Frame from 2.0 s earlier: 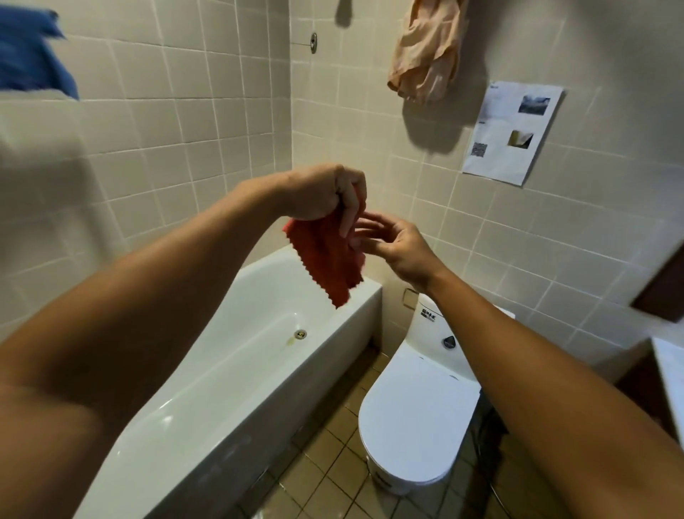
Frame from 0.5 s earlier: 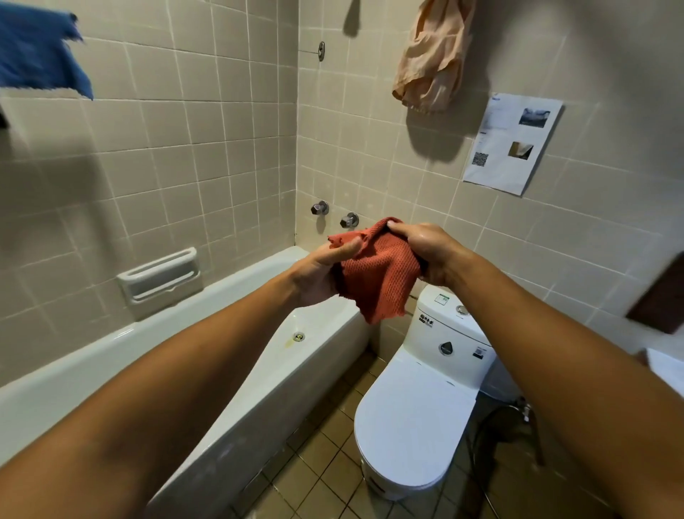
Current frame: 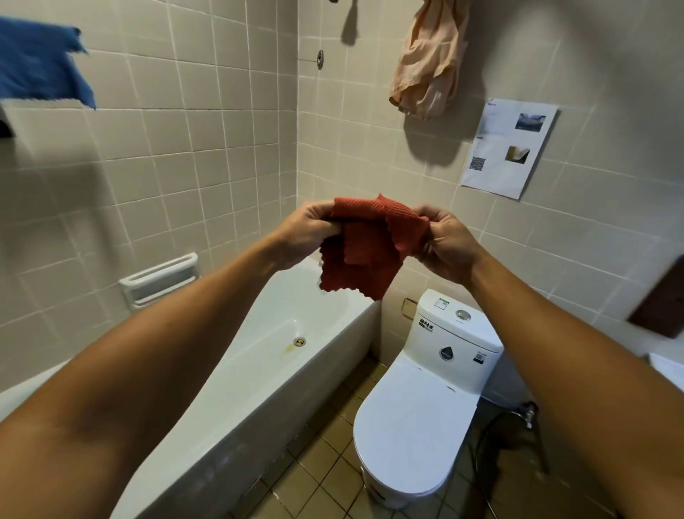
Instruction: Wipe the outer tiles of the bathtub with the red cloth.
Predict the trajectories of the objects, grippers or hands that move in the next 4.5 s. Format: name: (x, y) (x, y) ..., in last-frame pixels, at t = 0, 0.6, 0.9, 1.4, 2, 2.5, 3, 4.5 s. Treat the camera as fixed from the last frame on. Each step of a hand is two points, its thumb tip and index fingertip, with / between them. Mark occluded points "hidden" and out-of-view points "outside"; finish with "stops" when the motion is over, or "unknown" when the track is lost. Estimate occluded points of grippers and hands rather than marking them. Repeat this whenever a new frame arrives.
red cloth: (369, 244) (377, 229) (364, 233) (357, 239) (383, 295) (372, 313) (370, 315) (364, 334)
left hand: (340, 232)/(363, 216) (323, 221)/(365, 218) (356, 209)/(354, 217) (362, 225)/(363, 218) (361, 269)/(362, 271) (370, 306)/(370, 301) (365, 309)/(370, 303) (365, 309)/(369, 303)
right hand: (405, 225)/(400, 224) (417, 230)/(402, 219) (406, 223)/(384, 215) (363, 234)/(361, 232) (387, 287)/(387, 291) (368, 313)/(375, 310) (365, 312)/(367, 318) (365, 329)/(366, 335)

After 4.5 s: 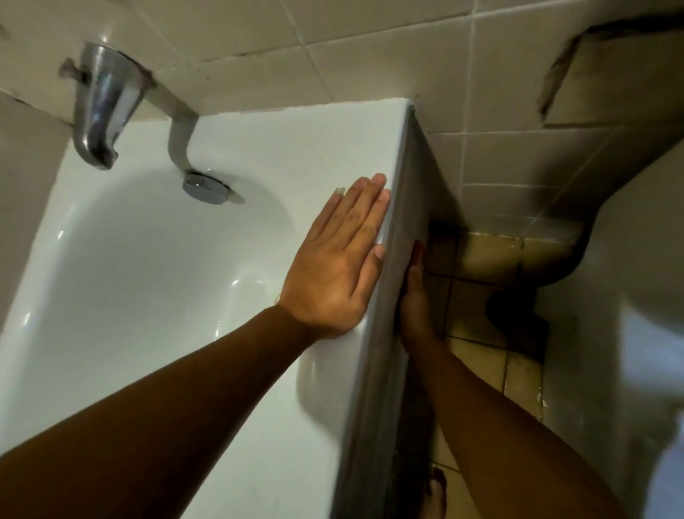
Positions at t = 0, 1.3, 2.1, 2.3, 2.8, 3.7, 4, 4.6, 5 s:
red cloth: (415, 259) (401, 350) (369, 515) (376, 448) outside outside outside outside outside
left hand: (378, 242)/(378, 191) (356, 415)/(345, 352) (347, 415)/(327, 355) (337, 474)/(322, 410) outside outside outside outside outside
right hand: (413, 254)/(421, 247) (404, 352)/(411, 329) outside/(382, 481) (367, 488)/(370, 443) outside outside outside outside outside

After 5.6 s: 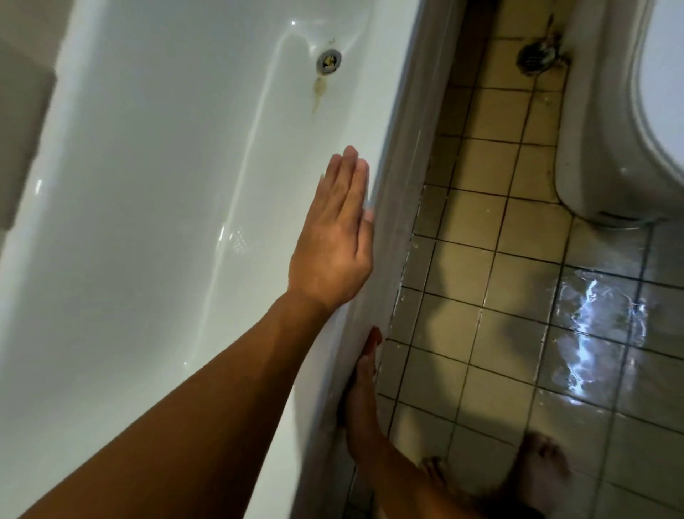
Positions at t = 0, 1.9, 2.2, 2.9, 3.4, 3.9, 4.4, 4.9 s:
red cloth: (367, 353) (375, 319) (367, 358) (347, 365) (346, 400) (355, 402) (326, 477) outside
left hand: (366, 207)/(354, 159) (346, 354)/(315, 303) (340, 341)/(320, 298) (333, 438)/(322, 438) (328, 499)/outside (335, 513)/outside outside outside
right hand: (351, 350)/(367, 319) (337, 369)/(346, 338) (366, 340)/(380, 312) (351, 399)/(330, 389) (366, 412)/(343, 425) (378, 405)/(357, 403) (346, 453)/(333, 500) (335, 510)/outside

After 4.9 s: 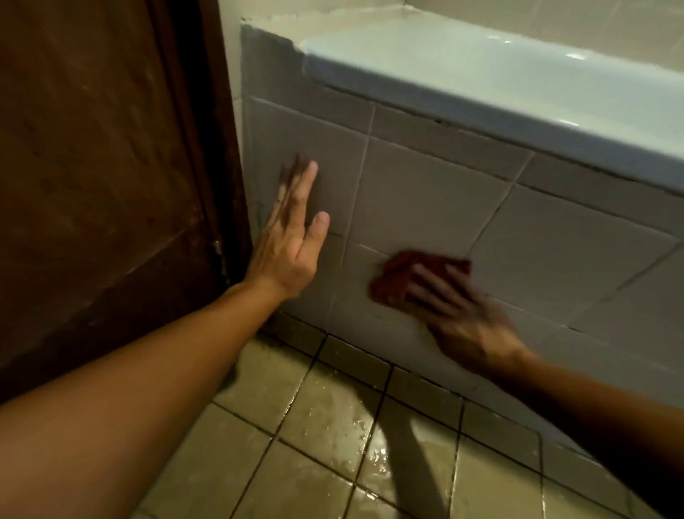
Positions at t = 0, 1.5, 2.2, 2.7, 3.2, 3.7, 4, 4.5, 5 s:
red cloth: (417, 280) (326, 313) (445, 292) (365, 178) (378, 77) (552, 118) outside outside hidden
left hand: (320, 211)/(307, 163) (310, 238)/(319, 213) (373, 257)/(367, 214) (335, 200)/(311, 153) (333, 97)/(314, 50) (497, 85)/(478, 81) outside/(621, 121) outside unknown
right hand: (437, 309)/(400, 287) (332, 354)/(327, 313) (465, 326)/(428, 301) (373, 231)/(333, 194) (360, 162)/(330, 91) (511, 189)/(527, 107) outside outside unknown

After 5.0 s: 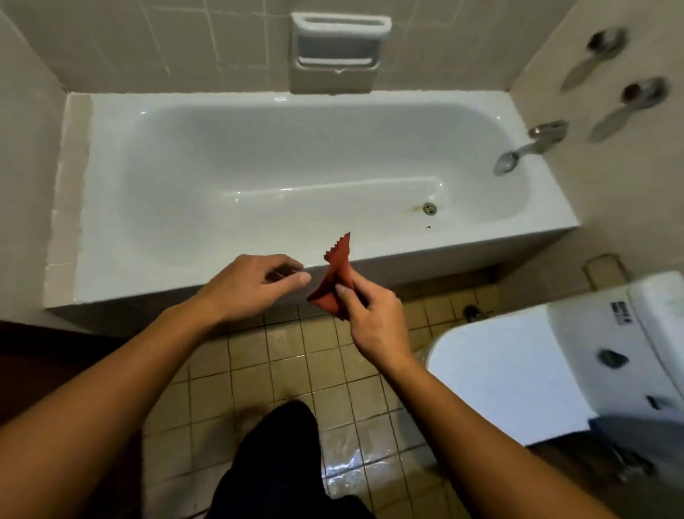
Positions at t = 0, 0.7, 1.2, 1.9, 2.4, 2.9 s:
red cloth: (335, 280) (661, 333) outside outside outside outside
left hand: (311, 275)/(309, 267) outside outside outside outside outside
right hand: (342, 285)/(338, 259) outside outside outside outside outside

